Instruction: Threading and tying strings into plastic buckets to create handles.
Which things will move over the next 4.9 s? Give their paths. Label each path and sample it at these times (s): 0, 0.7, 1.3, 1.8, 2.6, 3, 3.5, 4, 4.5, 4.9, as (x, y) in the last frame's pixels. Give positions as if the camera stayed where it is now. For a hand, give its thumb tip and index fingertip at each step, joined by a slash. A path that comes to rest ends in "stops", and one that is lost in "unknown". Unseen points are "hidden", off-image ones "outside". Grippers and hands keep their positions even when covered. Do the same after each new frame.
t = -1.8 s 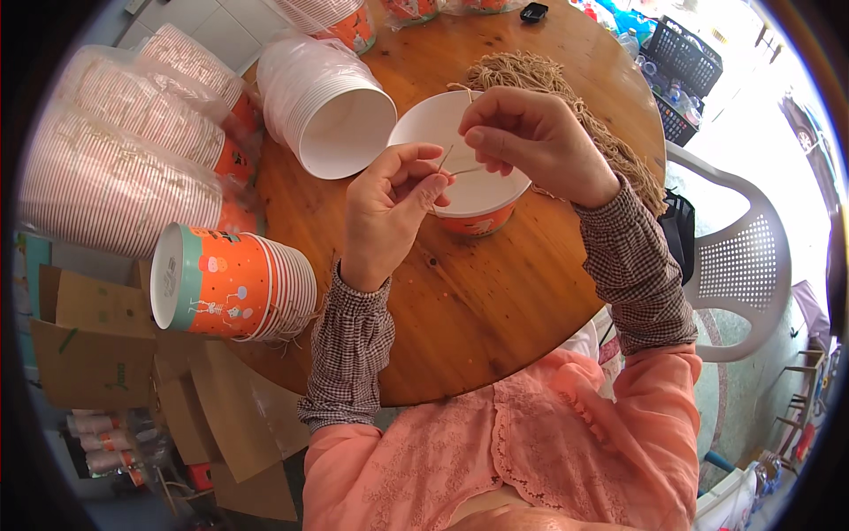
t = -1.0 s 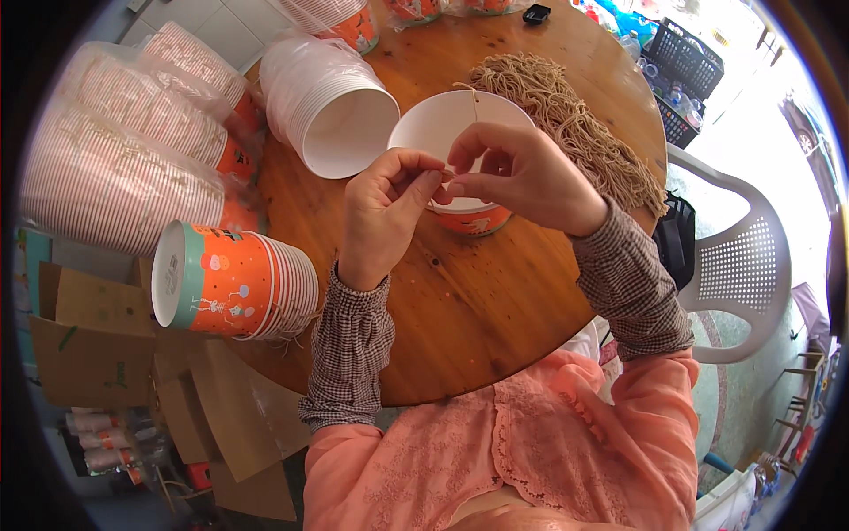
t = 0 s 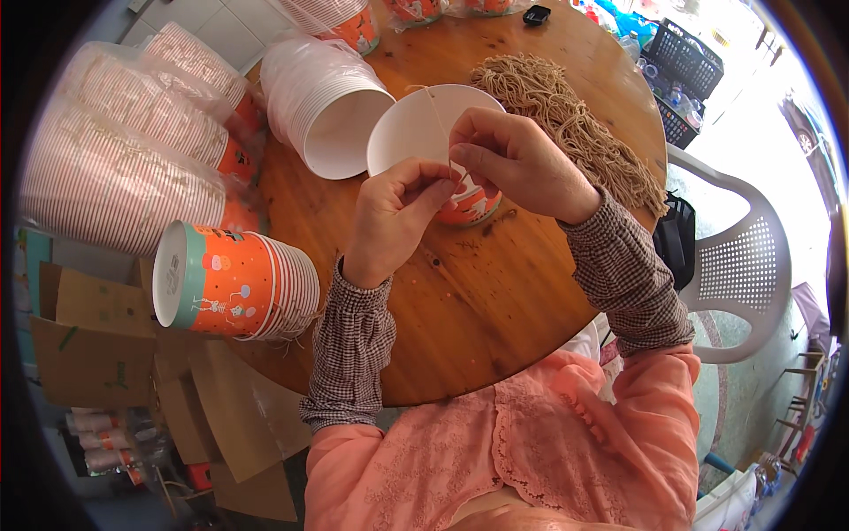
orange Halloween bucket: (435, 150) (437, 153) (436, 152) (436, 152) (436, 154) (434, 152) (433, 153) (434, 155) (453, 161) (454, 164)
left hand: (450, 180)/(458, 169) (440, 179)/(441, 170) (428, 170)/(433, 162) (435, 168)/(441, 167) (440, 175)/(443, 175) (434, 165)/(439, 171) (438, 172)/(442, 171) (410, 165)/(427, 168) (429, 165)/(443, 159) (434, 162)/(439, 156)
right hand: (458, 151)/(459, 155) (458, 155)/(462, 150) (453, 140)/(457, 139) (449, 149)/(448, 144) (452, 131)/(450, 118) (466, 172)/(467, 165) (463, 158)/(464, 159) (467, 173)/(466, 166) (453, 168)/(446, 159) (455, 173)/(460, 166)

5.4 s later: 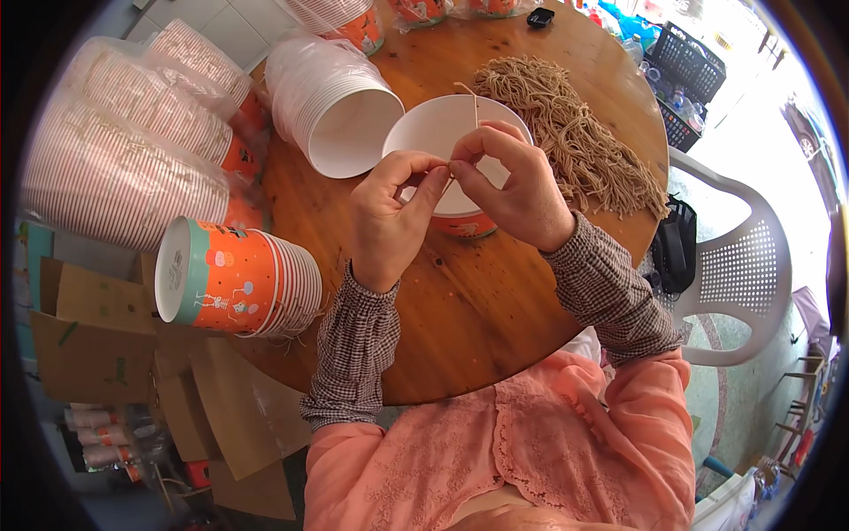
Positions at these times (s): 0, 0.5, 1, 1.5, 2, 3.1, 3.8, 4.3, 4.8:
orange Halloween bucket: (456, 162) (457, 162) (457, 163) (456, 163) (456, 161) (466, 159) (282, 165) (197, 273) (212, 276)
piece of tan twine: (450, 170) (441, 170) (446, 171) (450, 169) (446, 174) (476, 220) hidden hidden hidden
left hand: (445, 169)/(442, 163) (423, 164)/(438, 164) (435, 169)/(443, 163) (427, 188)/(427, 184) (447, 170)/(447, 160) (445, 215)/(445, 211) (226, 268)/(229, 268) (210, 334)/(217, 325) (229, 347)/(226, 343)
right hand: (462, 171)/(464, 163) (457, 176)/(453, 165) (459, 167)/(461, 160) (467, 155)/(472, 148) (459, 161)/(457, 150) (520, 236)/(517, 216) (549, 243)/(546, 222) (537, 247)/(529, 236) (528, 244)/(518, 234)

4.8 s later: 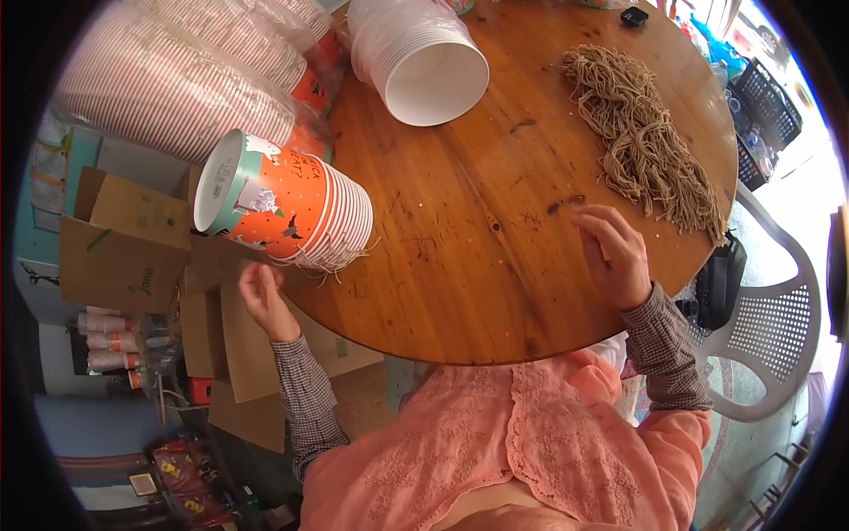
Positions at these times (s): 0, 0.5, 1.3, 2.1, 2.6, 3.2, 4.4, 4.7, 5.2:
orange Halloween bucket: (436, 84) (436, 84) (434, 91) (474, 116) (477, 114) (489, 107) stops
piece of tan twine: hidden hidden hidden hidden hidden (575, 103) (570, 189) (564, 189) (538, 179)
left hand: (263, 268)/(261, 265) (403, 132)/(382, 116) (400, 123)/(391, 127) (458, 165)/(437, 149) (453, 158)/(439, 133) (514, 194)/(520, 165) (525, 216)/(526, 218) (534, 199)/(538, 206) (498, 169)/(531, 207)
right hand: (588, 230)/(581, 216) (504, 107)/(502, 99) (483, 80)/(492, 79) (591, 98)/(585, 101) (598, 113)/(600, 111) (557, 115)/(546, 130) (584, 176)/(582, 172) (580, 181)/(579, 176) (556, 180)/(554, 177)

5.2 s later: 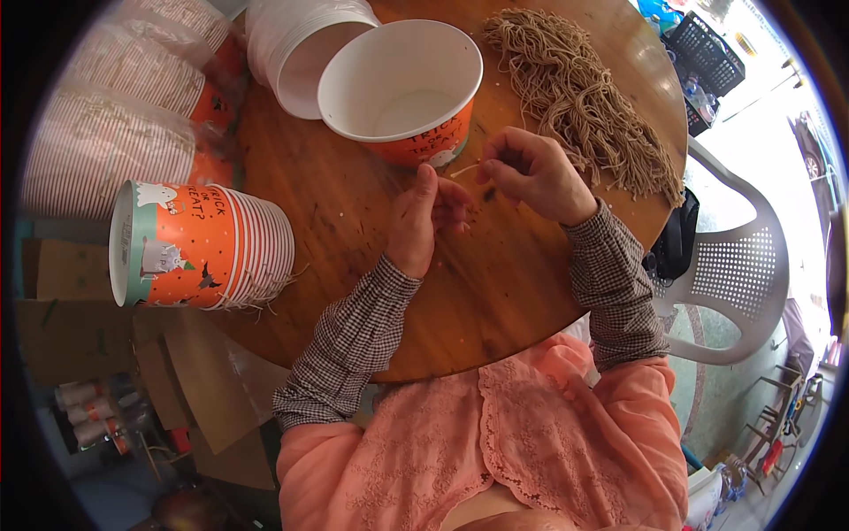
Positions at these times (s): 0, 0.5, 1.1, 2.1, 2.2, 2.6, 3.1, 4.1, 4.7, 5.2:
orange Halloween bucket: (403, 93) (403, 93) (403, 93) (403, 93) (403, 93) (410, 85) (373, 108) (368, 107) stops
piece of tan twine: (468, 169) (466, 180) (454, 186) (460, 182) (464, 177) (525, 162) (499, 161) (489, 118) (495, 115) (497, 119)
left hand: (421, 164)/(464, 199) (437, 170)/(451, 207) (447, 182)/(444, 192) (454, 183)/(448, 179) (457, 179)/(452, 175) (483, 135)/(478, 108) (393, 189)/(386, 173) (418, 179)/(405, 164) (417, 177)/(394, 144) (410, 173)/(408, 156)
right hand: (490, 166)/(488, 163) (485, 180)/(482, 175) (466, 191)/(467, 184) (476, 180)/(475, 173) (478, 176)/(477, 170) (523, 85)/(517, 91) (475, 94)/(469, 92) (427, 157)/(429, 149) (428, 161)/(431, 154) (424, 163)/(427, 153)

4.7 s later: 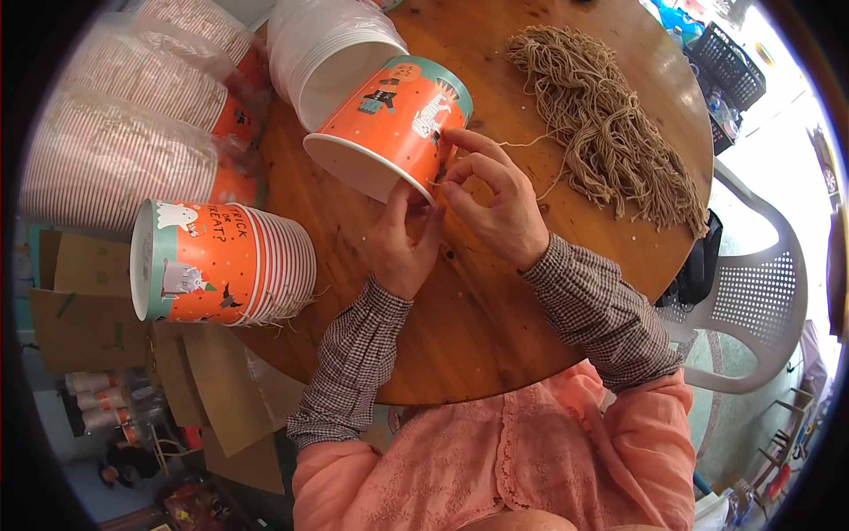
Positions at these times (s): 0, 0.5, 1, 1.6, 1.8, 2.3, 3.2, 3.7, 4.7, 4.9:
orange Halloween bucket: (390, 129) (386, 132) (372, 138) (362, 134) (361, 129) (374, 128) (375, 130) (373, 129) (392, 128) (387, 128)
piece of tan twine: (520, 143) (521, 147) (515, 154) (506, 179) (515, 185) (531, 170) (433, 188) (433, 189) (435, 201) (429, 204)
left hand: (440, 204)/(417, 169) (433, 200)/(430, 182) (420, 192)/(421, 185) (417, 202)/(417, 193) (408, 193)/(409, 179) (428, 205)/(427, 198) (415, 209)/(413, 203) (407, 201)/(400, 192) (423, 210)/(420, 195) (420, 210)/(419, 197)
right hand: (451, 189)/(454, 182) (447, 192)/(450, 181) (445, 201)/(447, 180) (434, 221)/(420, 202) (441, 221)/(429, 204) (454, 192)/(452, 181) (445, 193)/(434, 170) (458, 189)/(461, 180) (454, 198)/(448, 184) (442, 215)/(435, 199)

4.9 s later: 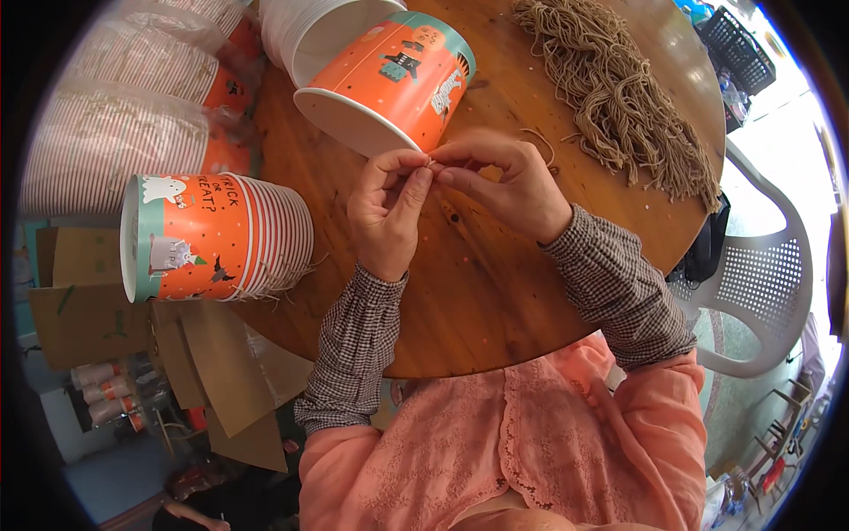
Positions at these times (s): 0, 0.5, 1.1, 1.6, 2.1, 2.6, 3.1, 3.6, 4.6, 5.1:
right hand: (447, 175)/(440, 158) (451, 173)/(452, 162) (449, 172)/(453, 161) (453, 169)/(451, 158) (453, 168)/(453, 158) (447, 163)/(446, 151) (444, 178)/(451, 168) (451, 174)/(449, 162) (448, 181)/(448, 159) (460, 161)/(463, 154)

